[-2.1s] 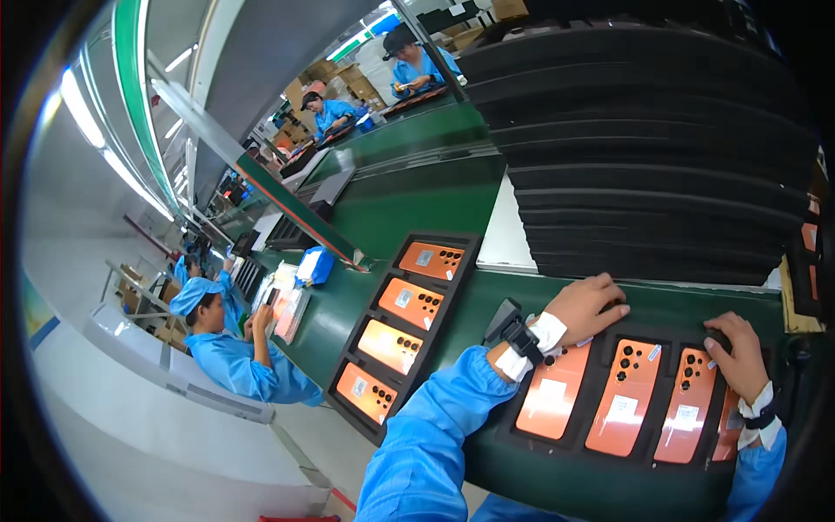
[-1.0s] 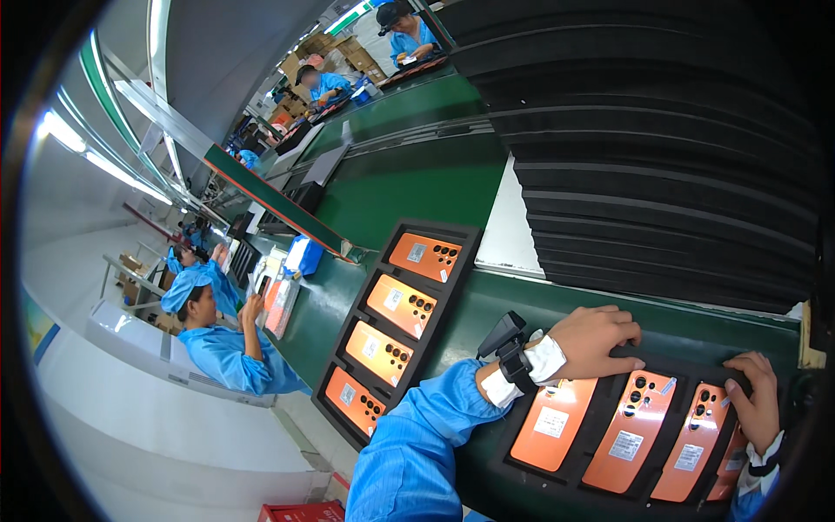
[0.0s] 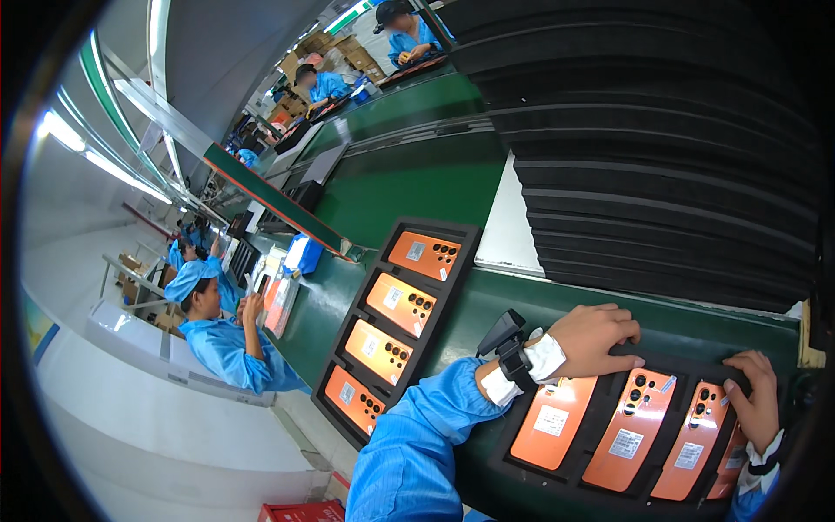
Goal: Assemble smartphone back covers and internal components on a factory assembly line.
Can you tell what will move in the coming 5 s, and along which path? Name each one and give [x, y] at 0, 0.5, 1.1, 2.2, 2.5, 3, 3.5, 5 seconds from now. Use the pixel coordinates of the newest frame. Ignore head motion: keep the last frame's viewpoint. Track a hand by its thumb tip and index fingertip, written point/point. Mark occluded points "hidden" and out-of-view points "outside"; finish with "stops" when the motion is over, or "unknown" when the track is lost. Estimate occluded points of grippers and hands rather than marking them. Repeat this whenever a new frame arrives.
left hand: [636, 364]/[627, 342] [636, 363]/[628, 341] [636, 362]/[627, 340] [636, 363]/[625, 342] [616, 365]/[610, 341] [606, 355]/[608, 336] [618, 362]/[612, 341] [635, 362]/[625, 339]
right hand: [733, 389]/[735, 370] [733, 389]/[735, 370] [731, 387]/[733, 369] [730, 390]/[732, 368] [711, 387]/[713, 363] [708, 388]/[710, 364] [713, 389]/[716, 365] [726, 389]/[729, 367]

